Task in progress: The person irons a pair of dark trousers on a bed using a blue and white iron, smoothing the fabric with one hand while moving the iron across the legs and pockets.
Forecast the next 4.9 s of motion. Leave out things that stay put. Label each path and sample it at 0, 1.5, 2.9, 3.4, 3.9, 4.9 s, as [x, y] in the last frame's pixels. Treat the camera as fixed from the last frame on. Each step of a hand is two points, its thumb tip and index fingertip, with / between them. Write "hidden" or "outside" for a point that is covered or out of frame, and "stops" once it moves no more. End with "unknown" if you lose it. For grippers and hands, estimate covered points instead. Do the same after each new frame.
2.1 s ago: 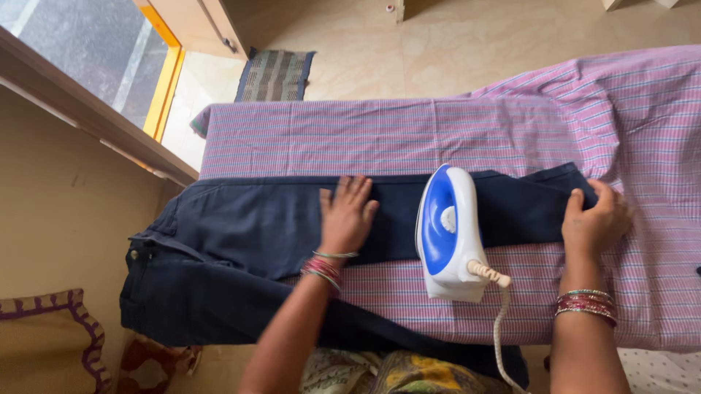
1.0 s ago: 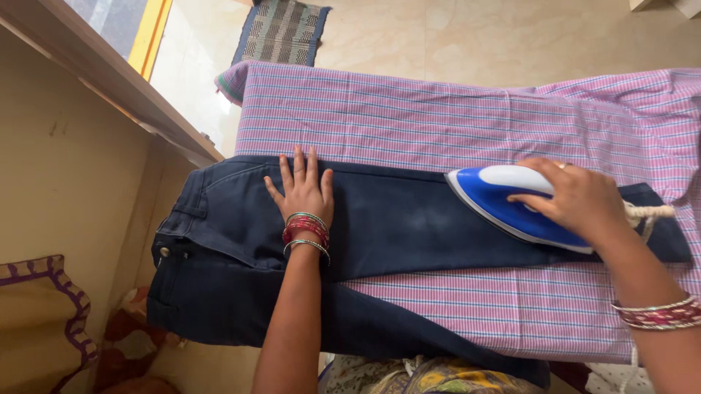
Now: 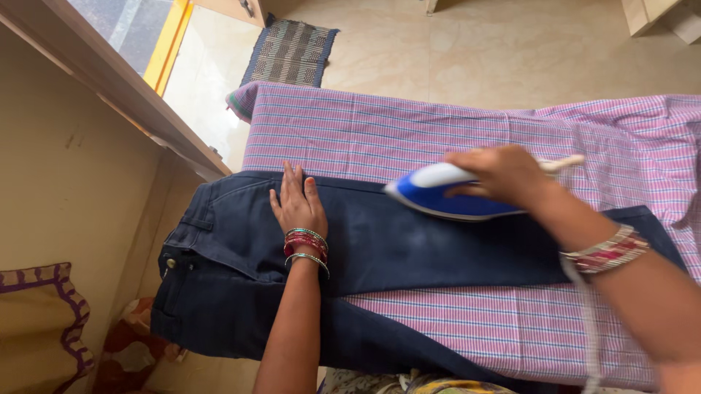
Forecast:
blue and white iron: [466, 193] [502, 225] [441, 237] [401, 243] [476, 250] [446, 292]
left hand: [309, 178]/[284, 160] [304, 175]/[287, 161] [302, 174]/[289, 163] [332, 204]/[305, 176] [348, 295]/[322, 252] [390, 299]/[363, 247]
right hand: [451, 195]/[445, 161] [490, 231]/[492, 192] [416, 240]/[430, 205] [381, 255]/[383, 214] [460, 248]/[477, 218] [447, 310]/[424, 261]

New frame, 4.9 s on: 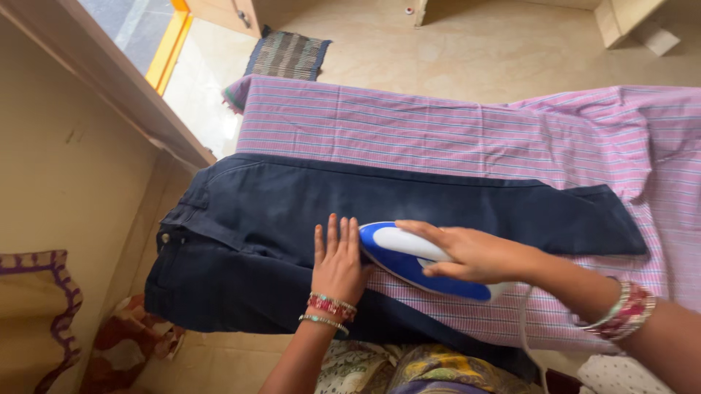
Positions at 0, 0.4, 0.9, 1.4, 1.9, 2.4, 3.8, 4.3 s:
blue and white iron: [425, 259] [424, 262] [408, 227] [427, 252] [434, 233] [448, 235] [482, 229] [498, 253]
left hand: [374, 268]/[350, 219] [384, 265]/[364, 212] [385, 267]/[363, 210] [387, 270]/[368, 211] [385, 233]/[373, 206] [399, 212]/[399, 186] [429, 209]/[432, 182] [437, 211]/[433, 184]
right hand: [423, 267]/[404, 224] [416, 256]/[399, 235] [396, 204]/[385, 184] [419, 235]/[409, 215] [422, 205]/[415, 183] [443, 216]/[437, 195] [479, 203]/[475, 183] [495, 232]/[489, 210]

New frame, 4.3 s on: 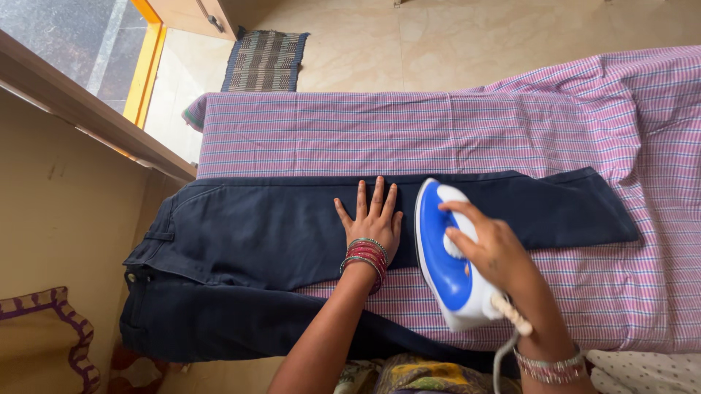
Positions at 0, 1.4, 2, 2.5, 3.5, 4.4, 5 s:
blue and white iron: [455, 254] [459, 219] [439, 254] [440, 245] [410, 248] [365, 260] [383, 257]
dark navy trousers: [288, 256] [288, 256] [288, 256] [288, 256] [285, 242] [273, 264] [273, 264]
left hand: [400, 213]/[394, 185] [406, 215]/[393, 184] [396, 212]/[392, 184] [394, 219]/[385, 187] [277, 264]/[270, 274] [334, 214]/[329, 189] [334, 214]/[328, 189]
right hand: [448, 233]/[442, 209] [455, 191]/[453, 171] [435, 230]/[429, 209] [433, 218]/[430, 195] [409, 232]/[407, 192] [360, 256]/[349, 218] [381, 252]/[366, 222]

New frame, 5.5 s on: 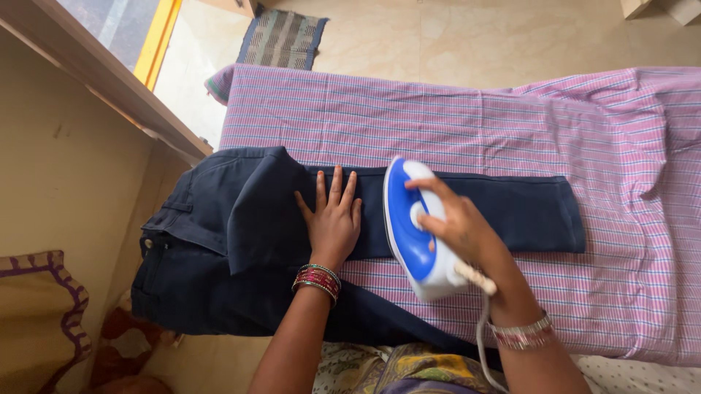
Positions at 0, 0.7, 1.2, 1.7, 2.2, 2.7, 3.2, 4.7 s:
blue and white iron: [421, 227] [453, 259] [456, 210] [470, 243] [482, 223] [504, 245] [522, 231] [544, 181]
left hand: [359, 200]/[354, 174] [395, 201]/[400, 178] [400, 202]/[401, 180] [420, 205]/[424, 179] [430, 208]/[427, 179] [433, 209]/[426, 176] [435, 210]/[428, 178] [336, 192]/[318, 162]
right hand: [419, 219]/[408, 187] [449, 253]/[440, 219] [455, 196]/[447, 164] [469, 235]/[463, 201] [482, 208]/[479, 174] [505, 237]/[503, 205] [523, 217]/[527, 185] [573, 131]/[575, 160]

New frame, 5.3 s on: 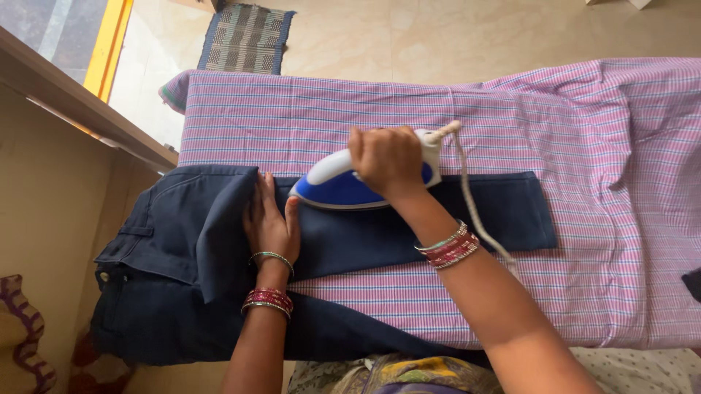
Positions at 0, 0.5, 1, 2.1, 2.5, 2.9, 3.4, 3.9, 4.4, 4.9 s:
blue and white iron: [359, 178] [459, 186] [491, 185] [526, 202] [457, 222] [367, 238] [520, 241] [574, 243] [544, 183] [557, 261]
left hand: [295, 198]/[265, 171] [293, 196]/[262, 170] [295, 193]/[264, 169] [291, 191]/[266, 169] [291, 187]/[266, 167] [293, 186]/[272, 164] [301, 190]/[284, 170] [491, 234]/[480, 186] [499, 233]/[477, 183] [506, 243]/[479, 186]
right hand: [353, 129]/[367, 153] [470, 151]/[477, 156] [507, 146]/[514, 163] [540, 166]/[544, 183] [464, 196]/[475, 205] [358, 212]/[373, 221] [544, 201]/[548, 224] [572, 209]/[598, 181] [533, 144]/[554, 118] [553, 236]/[581, 204]

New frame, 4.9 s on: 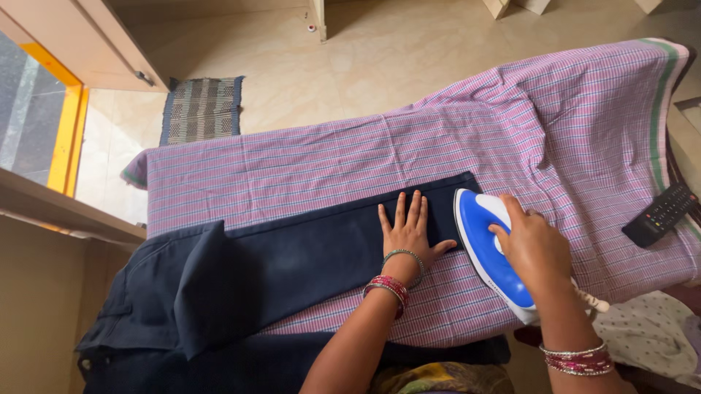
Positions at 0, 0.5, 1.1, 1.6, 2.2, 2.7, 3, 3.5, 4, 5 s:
blue and white iron: [501, 250] [466, 202] [478, 263] [437, 198] [448, 269] [395, 206] [419, 247] [394, 246] [379, 258] [369, 258]
left hand: [457, 244]/[422, 198] [455, 243]/[420, 195] [436, 250]/[401, 201] [433, 243]/[400, 198] [391, 267]/[355, 212] [386, 267]/[348, 212] [357, 269]/[315, 216] [348, 275]/[304, 224] [307, 263]/[271, 226] [295, 260]/[266, 229]
right hand: [491, 228]/[507, 195] [458, 180]/[469, 151] [467, 242]/[478, 209] [426, 173]/[438, 152] [432, 251]/[442, 221] [378, 183]/[388, 154] [408, 230]/[414, 204] [376, 231]/[383, 203] [362, 245]/[368, 220] [356, 259]/[341, 229]

